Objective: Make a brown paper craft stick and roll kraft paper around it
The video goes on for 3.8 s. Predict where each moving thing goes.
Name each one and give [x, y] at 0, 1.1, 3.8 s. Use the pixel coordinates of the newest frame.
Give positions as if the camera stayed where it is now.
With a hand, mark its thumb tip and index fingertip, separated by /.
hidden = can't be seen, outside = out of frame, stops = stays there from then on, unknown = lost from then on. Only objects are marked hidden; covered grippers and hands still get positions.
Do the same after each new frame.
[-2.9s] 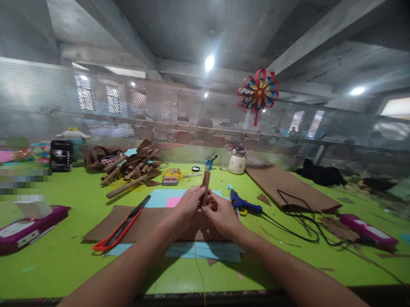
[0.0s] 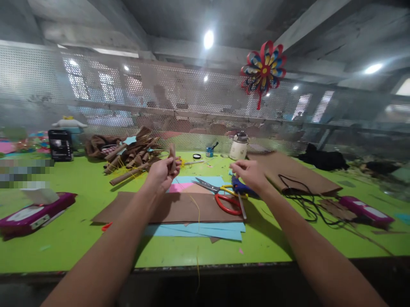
brown kraft paper roll: [172, 159] [181, 172] [176, 172]
yellow string: [198, 230] [202, 217] [202, 219]
left hand: [174, 161]/[177, 158] [184, 176]/[185, 175] [184, 174]/[182, 176]
right hand: [231, 165]/[231, 171] [178, 160]/[180, 159] [142, 38]/[141, 40]

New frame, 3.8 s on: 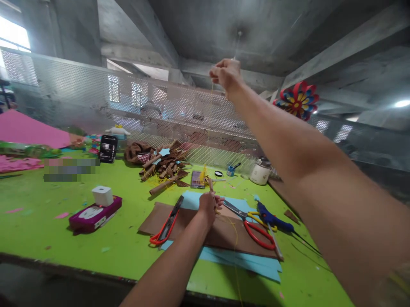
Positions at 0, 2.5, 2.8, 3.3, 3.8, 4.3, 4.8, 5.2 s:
brown kraft paper roll: [211, 188] [220, 149] [208, 157] [219, 180] [247, 191] [246, 194] [251, 200] [245, 199]
yellow string: [236, 243] [236, 232] [236, 186] [226, 241] [249, 256] [237, 244] [238, 244] [236, 253]
left hand: [217, 191]/[216, 194] [221, 157]/[227, 152] [209, 160]/[214, 156] [219, 185]/[220, 181] [249, 186]/[253, 184] [246, 197]/[252, 199] [255, 201]/[254, 208] [246, 198]/[250, 204]
right hand: [208, 77]/[208, 80] [235, 188]/[226, 189] [278, 173]/[274, 177] [316, 194]/[310, 197] [260, 182]/[256, 187] [254, 179]/[252, 181] [256, 186]/[257, 189] [252, 193]/[253, 198]

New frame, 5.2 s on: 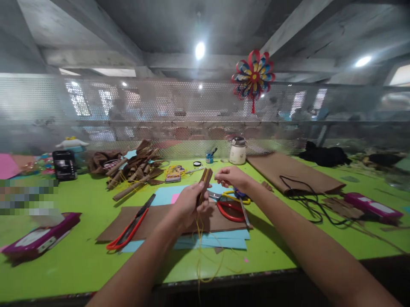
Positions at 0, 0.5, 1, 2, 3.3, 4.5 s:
brown kraft paper roll: [204, 183] [184, 180] [186, 180] [190, 182] [207, 188] [199, 180]
yellow string: [199, 239] [192, 234] [191, 238] [199, 239] [203, 233] [200, 227]
left hand: [205, 183]/[211, 187] [184, 179]/[188, 177] [187, 180]/[189, 179] [192, 183]/[196, 183] [209, 192]/[214, 193] [202, 183]/[206, 180]
right hand: [216, 176]/[218, 180] [195, 200]/[197, 209] [188, 208]/[187, 210] [198, 218]/[203, 223] [227, 170]/[224, 171] [211, 187]/[214, 194]

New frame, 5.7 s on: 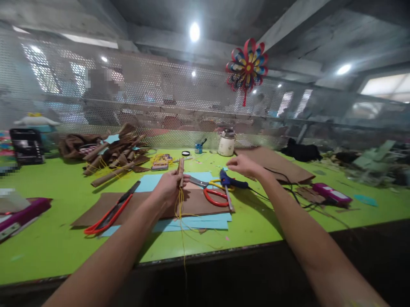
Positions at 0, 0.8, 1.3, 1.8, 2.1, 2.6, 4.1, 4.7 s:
brown kraft paper roll: [181, 172] [184, 174] [187, 174] [190, 176] [191, 175] [192, 175] [192, 173] [191, 172]
blue hot glue gun: [231, 181] [234, 160] [213, 170] [215, 168] [217, 165] stops
left hand: [186, 177]/[187, 172] [187, 180]/[190, 177] [189, 180]/[191, 178] [192, 181]/[195, 179] [193, 182]/[197, 178] [195, 182]/[197, 180] [196, 181]/[198, 179] [194, 179]/[197, 174]
right hand: [229, 170]/[227, 170] [236, 171]/[230, 168] [214, 174]/[212, 184] [216, 171]/[214, 183] [218, 167]/[218, 180] [221, 165]/[221, 177] [224, 163]/[219, 170] [222, 166]/[219, 176]

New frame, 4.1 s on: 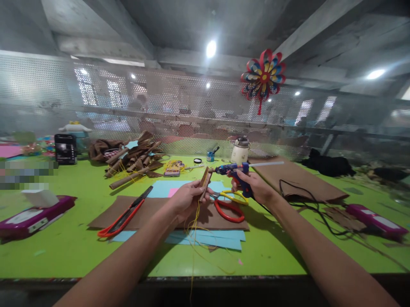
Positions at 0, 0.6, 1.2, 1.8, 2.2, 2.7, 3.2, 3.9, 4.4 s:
right hand: [238, 173]/[233, 180] [236, 176]/[233, 187] [240, 170]/[235, 177] [241, 169]/[236, 177] [238, 172]/[235, 182] [238, 171]/[238, 184] [240, 170]/[236, 179] [237, 174]/[234, 185] [235, 177]/[236, 192]

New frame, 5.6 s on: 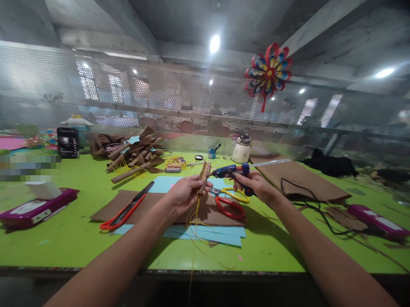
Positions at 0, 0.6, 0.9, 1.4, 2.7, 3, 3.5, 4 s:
brown kraft paper roll: [204, 177] [203, 176] [202, 176] [205, 175] [216, 187] stops
blue hot glue gun: [235, 171] [235, 171] [243, 162] [247, 177] [259, 186] stops
yellow string: [195, 220] [196, 218] [195, 219] [196, 219] hidden [195, 238] stops
right hand: [236, 176]/[241, 190] [237, 175]/[242, 190] [244, 166]/[244, 180] [245, 183]/[247, 183] [220, 182]/[222, 169] [219, 183]/[221, 170] [221, 179]/[222, 172] [222, 176]/[220, 173]

